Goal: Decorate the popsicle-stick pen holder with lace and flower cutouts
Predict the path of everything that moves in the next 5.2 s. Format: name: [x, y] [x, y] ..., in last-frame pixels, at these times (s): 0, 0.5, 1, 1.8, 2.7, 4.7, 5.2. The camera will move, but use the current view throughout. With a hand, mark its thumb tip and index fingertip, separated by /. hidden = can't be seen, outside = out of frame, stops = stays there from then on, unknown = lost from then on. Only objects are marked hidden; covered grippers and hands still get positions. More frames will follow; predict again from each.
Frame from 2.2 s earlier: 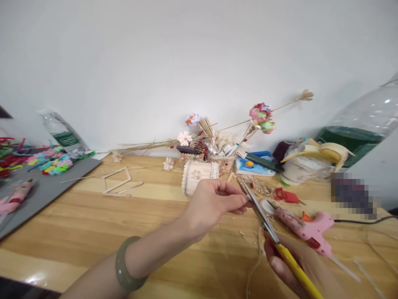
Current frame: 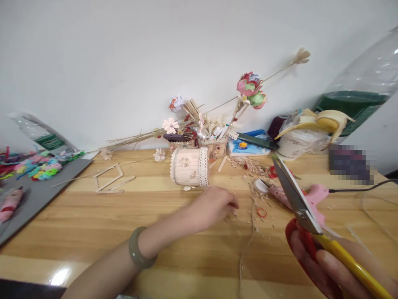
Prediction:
red and yellow scissors: hidden [311, 230] [295, 211] [293, 207] [276, 231] hidden hidden
small wooden petal piece: hidden hidden [260, 209] [258, 218] [245, 187] stops
left hand: [230, 206]/[240, 211] [241, 207]/[245, 208] [261, 209]/[258, 209] [259, 221]/[257, 221] [244, 186]/[243, 189] [241, 188]/[241, 191] [245, 185]/[242, 190]

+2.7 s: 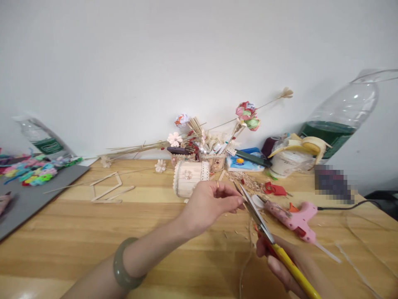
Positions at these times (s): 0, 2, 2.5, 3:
red and yellow scissors: [272, 244] hidden hidden [251, 228]

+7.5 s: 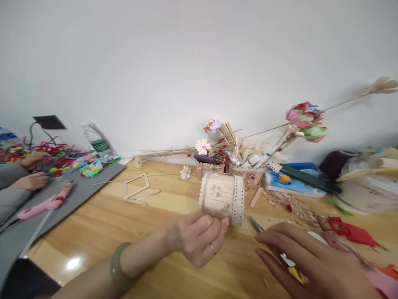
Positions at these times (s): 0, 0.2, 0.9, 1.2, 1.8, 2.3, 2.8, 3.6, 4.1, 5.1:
small wooden petal piece: [228, 219] [229, 221] [228, 223] [228, 226] [229, 224] [230, 211] stops
left hand: [223, 230]/[227, 227] [224, 232]/[225, 230] [224, 238]/[226, 231] [222, 241]/[222, 234] [198, 200]/[205, 190] [219, 216]/[220, 191] [233, 220]/[230, 186] [236, 214]/[224, 181] [232, 214]/[224, 182] [237, 214]/[225, 181]
right hand: [267, 247]/[258, 245] [241, 231]/[232, 222] [237, 219]/[234, 226] [235, 223]/[234, 230] [234, 221]/[234, 222] [234, 211]/[238, 205] [237, 207]/[238, 207] [236, 209]/[235, 211] [235, 209]/[239, 214] [234, 209]/[238, 215]

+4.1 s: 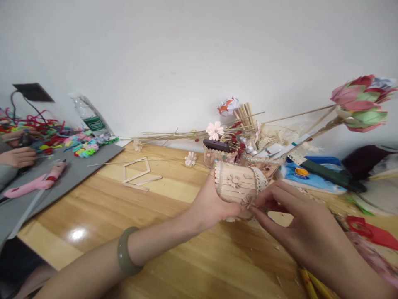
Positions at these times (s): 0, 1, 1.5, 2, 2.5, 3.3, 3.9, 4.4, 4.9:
lace-trimmed popsicle-stick pen holder: [240, 188] [241, 188] [241, 190] [245, 195] [256, 210] [254, 209] [253, 209] [259, 217] [270, 232]
left hand: [254, 212]/[244, 173] [261, 212]/[245, 172] [258, 209]/[237, 171] [255, 204]/[242, 176] [271, 236]/[264, 180] [276, 243]/[259, 178] [278, 245]/[255, 175] [268, 247]/[259, 183] [278, 221]/[263, 188]
right hand: [255, 205]/[258, 210] [254, 205]/[257, 211] [260, 201]/[261, 208] [324, 188]/[319, 159] [292, 234]/[304, 206] [300, 251]/[288, 233] [298, 252]/[285, 237] [323, 231]/[336, 200] [284, 206]/[278, 173]

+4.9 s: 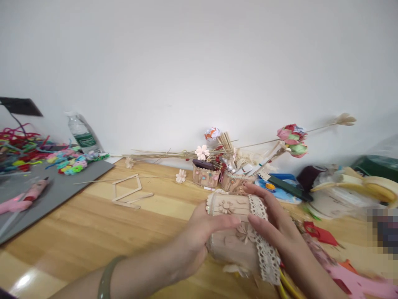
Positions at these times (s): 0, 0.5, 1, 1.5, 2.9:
lace-trimmed popsicle-stick pen holder: [244, 234] [245, 224] [244, 223] [243, 221] [252, 217]
left hand: [242, 219]/[236, 198] [258, 240]/[229, 193] [254, 237]/[229, 193] [249, 236]/[228, 192] [283, 273]/[260, 200]
right hand: [248, 209]/[247, 187] [252, 211]/[256, 189] [251, 210]/[256, 189] [250, 211]/[256, 188] [295, 244]/[287, 238]

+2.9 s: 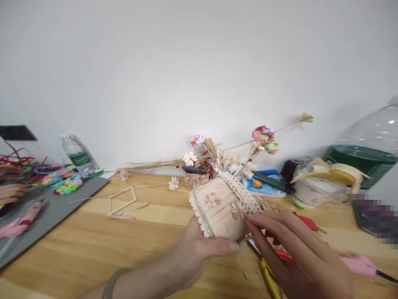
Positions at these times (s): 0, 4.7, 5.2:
lace-trimmed popsicle-stick pen holder: [224, 209] [279, 217] [245, 198]
left hand: [244, 251]/[232, 195] [289, 249]/[291, 219] [256, 215]/[246, 185]

